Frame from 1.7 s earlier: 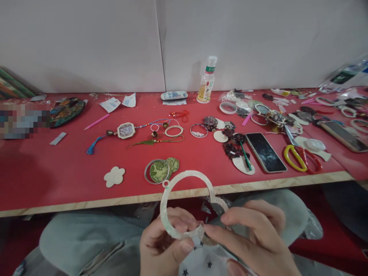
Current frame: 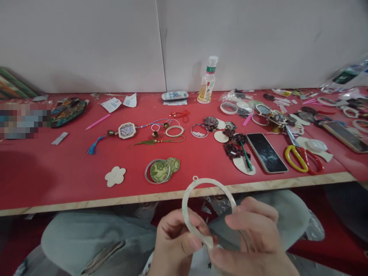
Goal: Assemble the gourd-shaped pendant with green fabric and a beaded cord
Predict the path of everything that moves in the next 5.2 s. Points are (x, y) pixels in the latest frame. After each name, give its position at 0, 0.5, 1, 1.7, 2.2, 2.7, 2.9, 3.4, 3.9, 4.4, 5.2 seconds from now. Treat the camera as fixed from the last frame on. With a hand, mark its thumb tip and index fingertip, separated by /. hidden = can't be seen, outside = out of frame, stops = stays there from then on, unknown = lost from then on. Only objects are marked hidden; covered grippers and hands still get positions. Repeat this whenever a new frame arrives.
gourd-shaped wooden frame: (214, 222) (198, 205) (198, 199) (196, 185) (185, 172) (188, 170) (188, 171) (194, 174) (194, 181) (199, 182) (193, 182)
left hand: (199, 238)/(198, 228) (194, 227)/(188, 217) (196, 219)/(190, 208) (191, 201)/(185, 192) (183, 188)/(177, 183) (184, 183)/(179, 178) (184, 182)/(179, 177) (190, 187)/(186, 174) (191, 197)/(188, 185) (191, 204)/(190, 191) (183, 195)/(187, 190)
right hand: (217, 248)/(213, 237) (234, 241)/(218, 233) (212, 238)/(203, 210) (235, 214)/(216, 206) (221, 200)/(216, 206) (220, 193)/(208, 183) (221, 194)/(209, 185) (215, 172)/(220, 192) (214, 177)/(221, 196) (218, 175)/(224, 195) (214, 177)/(222, 197)

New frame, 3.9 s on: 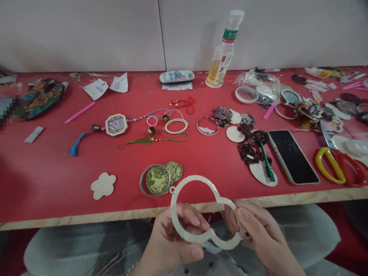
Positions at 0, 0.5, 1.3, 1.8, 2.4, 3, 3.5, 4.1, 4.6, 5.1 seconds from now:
gourd-shaped wooden frame: (205, 213) (212, 218) (205, 220) (205, 211) (203, 203) (195, 189) (197, 183) (201, 169) (200, 171) (198, 171)
thin roll of tape: (155, 180) (155, 180) (155, 180) (155, 180) (155, 180) (155, 180) (155, 180) (156, 179) (154, 179) (164, 190)
left hand: (203, 256)/(196, 225) (203, 271)/(201, 242) (190, 258)/(197, 243) (177, 225)/(187, 225) (179, 213)/(184, 210) (179, 200)/(179, 195) (183, 199)/(183, 189) (150, 198)/(156, 181) (152, 198)/(158, 193) (162, 209)/(166, 203)
right hand: (234, 207)/(243, 236) (242, 209)/(249, 238) (235, 213)/(247, 242) (233, 207)/(243, 234) (239, 197)/(226, 223) (202, 211)/(218, 170) (205, 200)/(214, 170) (208, 185)/(218, 158) (205, 181)/(207, 165) (207, 183)/(207, 159)

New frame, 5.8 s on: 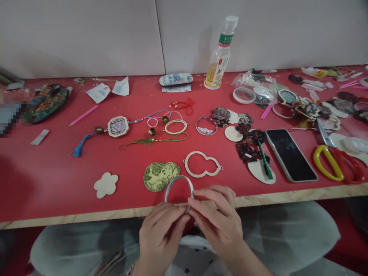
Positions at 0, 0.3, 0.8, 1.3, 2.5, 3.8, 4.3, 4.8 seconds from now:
gourd-shaped wooden frame: (202, 165) (202, 165) (202, 165) (202, 165) (172, 251) outside outside outside
thin roll of tape: (179, 195) (183, 194) (200, 209) (162, 187) stops
left hand: (183, 215)/(188, 211) (187, 216)/(191, 214) (200, 226)/(199, 232) (165, 204)/(164, 202) (209, 271)/(207, 246) outside unknown
right hand: (197, 206)/(188, 201) (201, 214)/(197, 214) (213, 234)/(209, 247) (243, 202)/(246, 196) (211, 247)/(206, 246) outside outside outside

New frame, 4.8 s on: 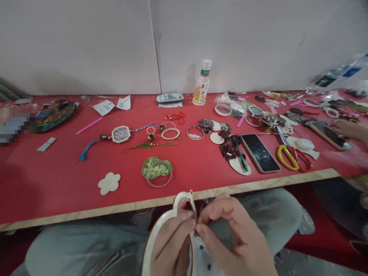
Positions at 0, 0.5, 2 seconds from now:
gourd-shaped wooden frame: (171, 238) (168, 240) (179, 213)
left hand: (186, 231)/(193, 221) (184, 234)/(190, 222) (194, 240)/(197, 227)
right hand: (206, 225)/(210, 224) (200, 220)/(202, 225) (207, 229)/(206, 262)

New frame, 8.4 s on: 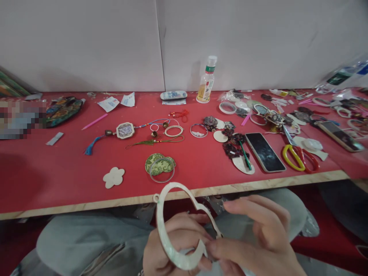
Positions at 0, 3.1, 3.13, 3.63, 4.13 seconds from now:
gourd-shaped wooden frame: (185, 226) (180, 215) (180, 214) (189, 194) (194, 235)
left hand: (215, 272)/(218, 260) (194, 239)/(203, 233) (193, 237)/(201, 232) (192, 215)/(200, 223) (210, 229)/(214, 212)
right hand: (230, 241)/(215, 253) (238, 266)/(219, 220) outside/(215, 222) (227, 213)/(213, 182) (228, 201)/(223, 196)

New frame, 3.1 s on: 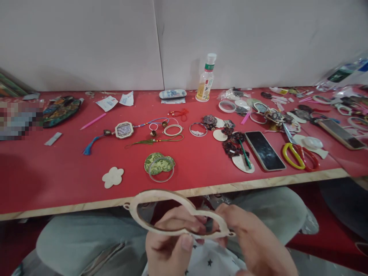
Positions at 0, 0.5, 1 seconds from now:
gourd-shaped wooden frame: (178, 215) (187, 194) (192, 236)
left hand: (191, 238)/(200, 233) (191, 215)/(199, 223) (209, 229)/(213, 211)
right hand: outside/(214, 222) (226, 213)/(212, 181) (227, 201)/(222, 196)

